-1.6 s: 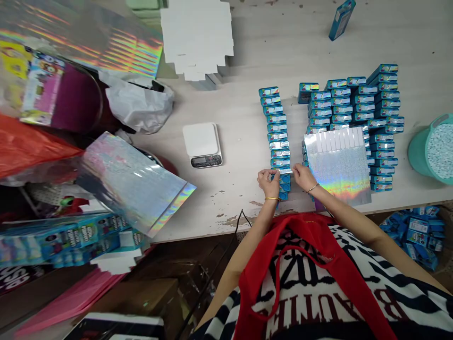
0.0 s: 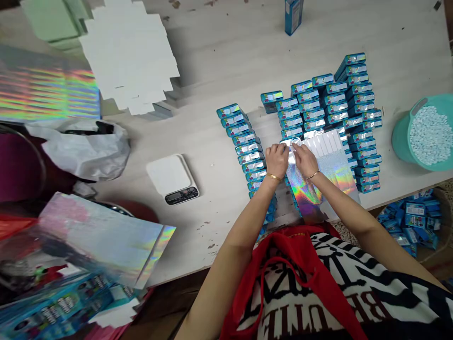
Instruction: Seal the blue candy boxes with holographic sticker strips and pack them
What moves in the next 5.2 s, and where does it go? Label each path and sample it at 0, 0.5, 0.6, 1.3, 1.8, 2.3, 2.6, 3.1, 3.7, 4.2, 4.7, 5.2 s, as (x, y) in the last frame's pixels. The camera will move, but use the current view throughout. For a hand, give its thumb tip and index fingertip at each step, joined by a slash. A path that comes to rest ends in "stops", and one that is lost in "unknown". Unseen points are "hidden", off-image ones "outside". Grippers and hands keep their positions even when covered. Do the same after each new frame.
holographic sticker strip: hidden (285, 191) (276, 197) (265, 203) (265, 201) (265, 201) hidden hidden hidden hidden hidden hidden
holographic sticker strip: hidden hidden hidden hidden hidden hidden hidden hidden hidden hidden (288, 189) (273, 224)
left hand: (288, 151)/(291, 151) (280, 189)/(276, 191) (268, 193)/(263, 196) (258, 204)/(257, 206) (260, 202)/(258, 205) (260, 202)/(246, 200) (274, 169)/(275, 163) (280, 151)/(285, 152) (281, 150)/(282, 152) (281, 151)/(284, 154) (283, 189)/(280, 191) (265, 223)/(260, 225)
right hand: (295, 152)/(290, 144) (297, 155)/(291, 151) (292, 174)/(281, 175) (273, 199)/(277, 204) (274, 196)/(274, 199) (273, 210)/(269, 207) (286, 164)/(283, 159) (289, 155)/(285, 149) (289, 154)/(285, 145) (285, 145)/(284, 147) (281, 148)/(282, 141) (276, 221)/(282, 225)

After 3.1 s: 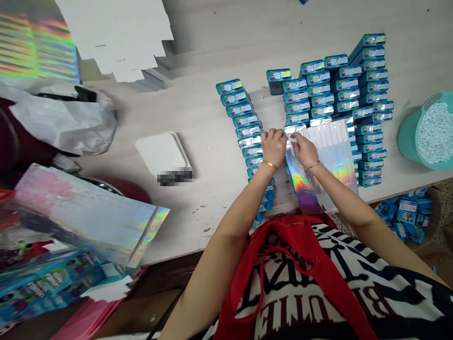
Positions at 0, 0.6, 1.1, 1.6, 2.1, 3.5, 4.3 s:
holographic sticker strip: hidden hidden hidden (291, 177) (273, 211) (266, 197) hidden
left hand: (285, 138)/(289, 139) (286, 136)/(286, 139) (286, 138)/(289, 141) (287, 176)/(283, 178) (265, 210)/(259, 212) (263, 195)/(248, 188) (294, 164)/(286, 158)
right hand: (294, 142)/(289, 136) (293, 141)/(290, 131) (290, 132)/(289, 134) (286, 133)/(288, 127) (277, 209)/(281, 213) (270, 208)/(267, 197) (345, 149)/(349, 146)

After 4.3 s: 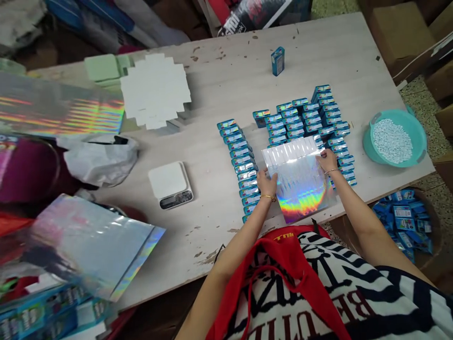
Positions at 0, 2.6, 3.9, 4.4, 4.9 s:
holographic sticker sheet: hidden outside (299, 200) (308, 181) (300, 168)
left hand: (276, 173)/(269, 169) outside (245, 187)/(229, 172) (335, 147)/(334, 144) (344, 179)/(349, 176)
right hand: (317, 157)/(320, 154) (242, 246)/(232, 232) (312, 181)/(306, 178) (346, 144)/(334, 152) (340, 135)/(334, 142)

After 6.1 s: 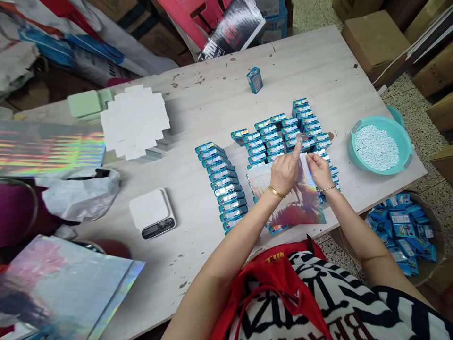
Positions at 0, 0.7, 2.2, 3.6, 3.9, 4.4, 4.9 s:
holographic sticker sheet: (290, 196) (292, 180) stops
holographic sticker strip: (299, 138) (220, 206) (207, 229) (240, 257) (244, 248) (246, 245) (246, 244)
holographic sticker strip: hidden (255, 224) (237, 240) stops
left hand: (297, 160)/(300, 139) (244, 226)/(219, 206) (230, 243)/(204, 239) (230, 260)/(229, 262) (237, 252)/(235, 255) (239, 250)/(238, 252) (242, 248)/(231, 249)
right hand: (305, 155)/(303, 161) (273, 207)/(268, 205) (245, 236)/(248, 235) (240, 255)/(252, 253) (249, 246)/(256, 247) (252, 243)/(256, 244) (255, 241)/(256, 234)

